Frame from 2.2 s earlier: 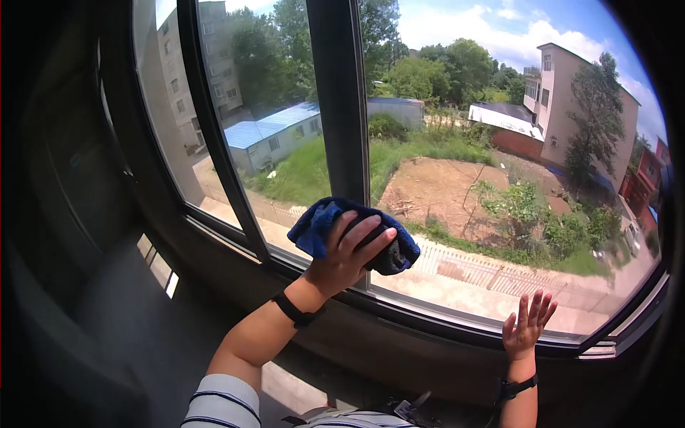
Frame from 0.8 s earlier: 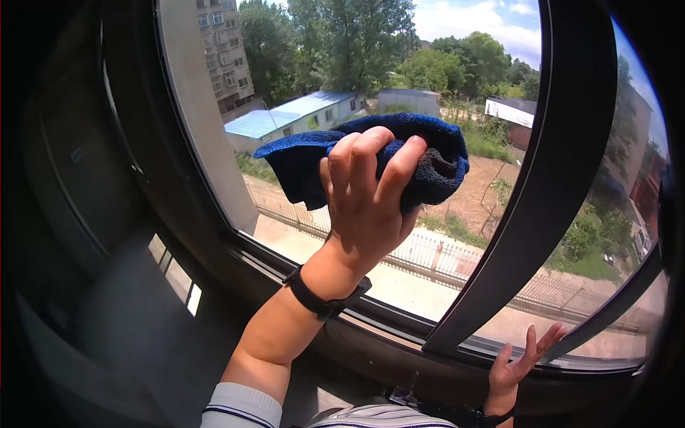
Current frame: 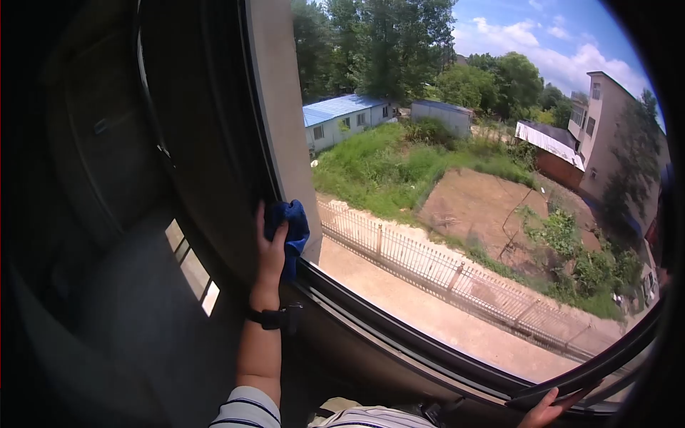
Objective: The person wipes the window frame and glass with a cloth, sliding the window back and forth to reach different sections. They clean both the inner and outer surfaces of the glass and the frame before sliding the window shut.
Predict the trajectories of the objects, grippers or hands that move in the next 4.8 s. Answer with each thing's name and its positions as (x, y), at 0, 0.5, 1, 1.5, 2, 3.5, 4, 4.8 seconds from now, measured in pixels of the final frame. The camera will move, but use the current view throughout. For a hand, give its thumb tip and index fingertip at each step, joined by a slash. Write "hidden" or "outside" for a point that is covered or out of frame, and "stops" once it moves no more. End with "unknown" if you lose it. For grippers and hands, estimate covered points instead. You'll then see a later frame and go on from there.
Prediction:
blue cleaning cloth: (289, 233) (292, 241) (334, 295) (416, 337) (475, 393) (584, 369) (601, 376) (617, 304)
black-framed sliding window pane: (449, 182) (430, 181) (568, 213) (607, 222) (636, 217) (648, 227) hidden hidden
left hand: (284, 221)/(265, 203) (284, 227)/(268, 201) (321, 288)/(309, 231) (418, 329)/(413, 255) (481, 390)/(508, 320) (582, 353)/(614, 351) unknown
right hand: (554, 385)/(597, 385) (568, 384)/(591, 389) (549, 380)/(590, 384) (541, 372)/(585, 372) (543, 370)/(584, 369) (534, 394)/(572, 374) (531, 398)/(571, 372) (519, 404)/(560, 375)

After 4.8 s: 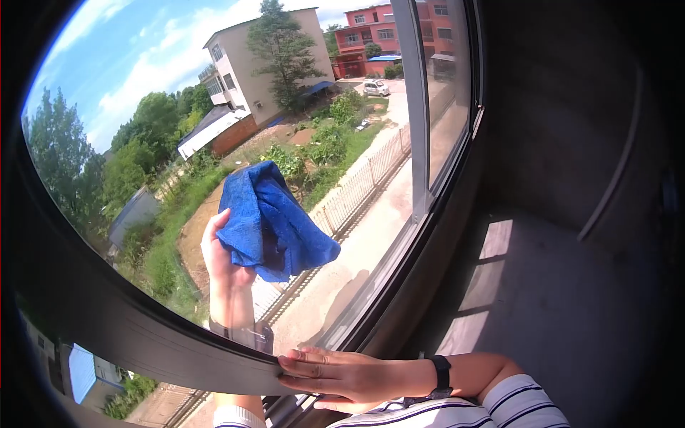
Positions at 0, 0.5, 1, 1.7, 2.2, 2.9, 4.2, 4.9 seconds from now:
blue cleaning cloth: (270, 225) (312, 242) (98, 224) (170, 269) (227, 257) (258, 321) (458, 248) (281, 214)
black-framed sliding window pane: (246, 160) (173, 229) (187, 222) (183, 208) (173, 223) (191, 233) (279, 220) (233, 186)
left hand: (224, 209)/(246, 200) (270, 239)/(335, 226) (58, 279)/(65, 213) (149, 319)/(209, 256) (147, 233)/(218, 154) (196, 299)/(233, 287) (348, 425)/outside outside/(188, 420)
right hand: (317, 400)/(282, 376) (278, 404)/(242, 408) (286, 405)/(246, 410) (278, 409)/(243, 412) (286, 400)/(248, 406) (295, 403)/(252, 406) (457, 276)/(425, 274) (287, 251)/(245, 243)

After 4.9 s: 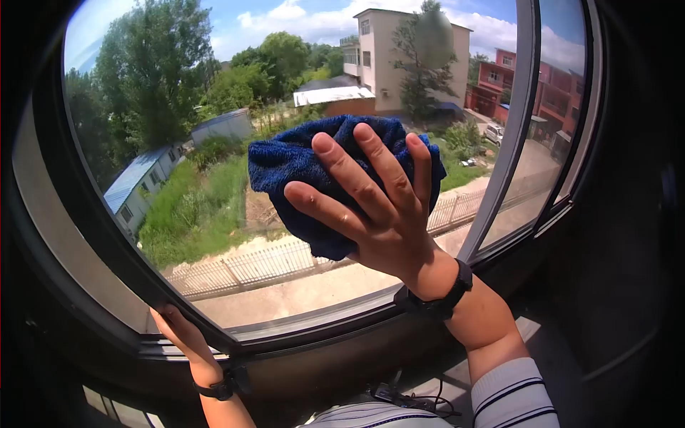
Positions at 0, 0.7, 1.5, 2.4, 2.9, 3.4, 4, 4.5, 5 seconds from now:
blue cleaning cloth: (337, 182) (529, 35) (452, 7) (339, 276) (173, 268) (211, 300) (244, 323) (155, 121) (241, 319)
black-framed sliding window pane: (321, 150) (343, 170) (314, 171) (289, 187) (275, 138) (268, 195) (267, 194) (258, 206) (263, 256)
right hand: (328, 210)/(303, 183) outside (419, 3)/outside (337, 296)/(315, 293) (180, 286)/(157, 284) unknown

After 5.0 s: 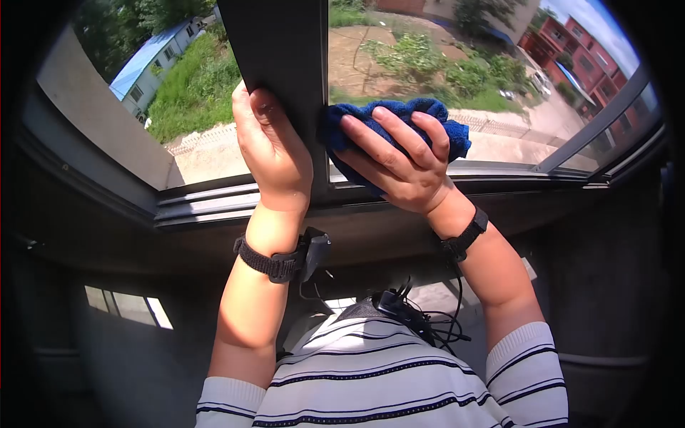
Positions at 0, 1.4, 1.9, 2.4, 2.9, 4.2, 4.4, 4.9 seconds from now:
blue cleaning cloth: (394, 137) (446, 202) (383, 209) (524, 205) (373, 190) (486, 170) (548, 174) (525, 188)
black-framed sliding window pane: (449, 64) (446, 105) (460, 106) (464, 102) (461, 92) (462, 71) (462, 73) (466, 76)
left hand: (265, 93)/(264, 73) (265, 92)/(282, 84) (270, 89)/(285, 85) (274, 89)/(282, 79) (271, 91)/(280, 81) (248, 99)/(249, 83) (244, 97)/(254, 80) (226, 98)/(231, 87)
right hand: (359, 157)/(344, 145) (430, 213)/(429, 192) (373, 224)/(366, 201) (535, 202)/(549, 185) (352, 221)/(340, 192) (465, 177)/(461, 158) (530, 164)/(560, 154) (506, 181)/(515, 163)

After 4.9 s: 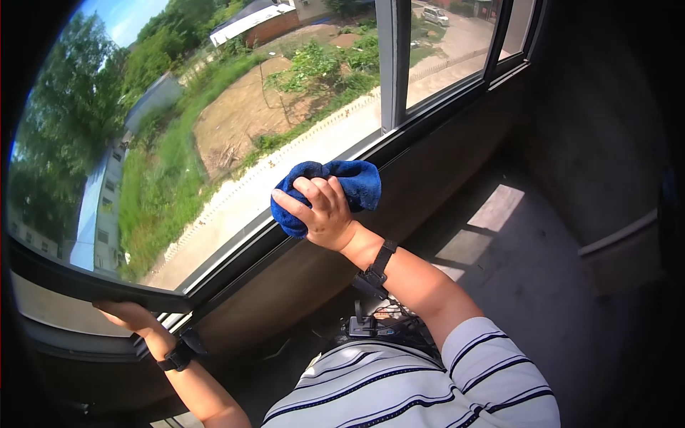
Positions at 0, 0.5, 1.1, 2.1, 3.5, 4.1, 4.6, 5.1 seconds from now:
blue cleaning cloth: (326, 195) (333, 194) (332, 196) (444, 117) (462, 77) (488, 77) (502, 88) outside
black-framed sliding window pane: (241, 118) (253, 108) (262, 99) (339, 58) (386, 31) stops
left hand: (97, 302)/(101, 285) (93, 302)/(93, 283) (98, 300)/(85, 294) (281, 147)/(230, 131) (351, 89)/(293, 68) (354, 89)/(304, 64) (350, 90)/(303, 65) (356, 85)/(296, 64)
right hand: (302, 204)/(279, 191) (309, 225)/(285, 215) (305, 232)/(282, 214) (434, 131)/(427, 115) (449, 88)/(442, 72) (477, 84)/(483, 65) (499, 92)/(500, 69) outside

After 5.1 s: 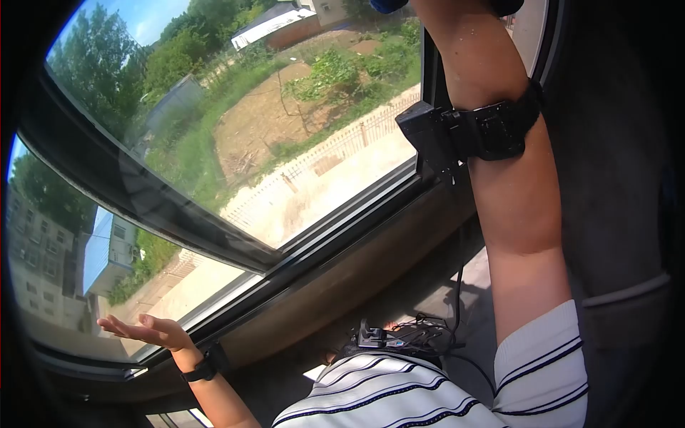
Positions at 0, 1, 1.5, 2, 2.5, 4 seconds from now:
blue cleaning cloth: (394, 5) hidden (260, 255) hidden (211, 168) hidden

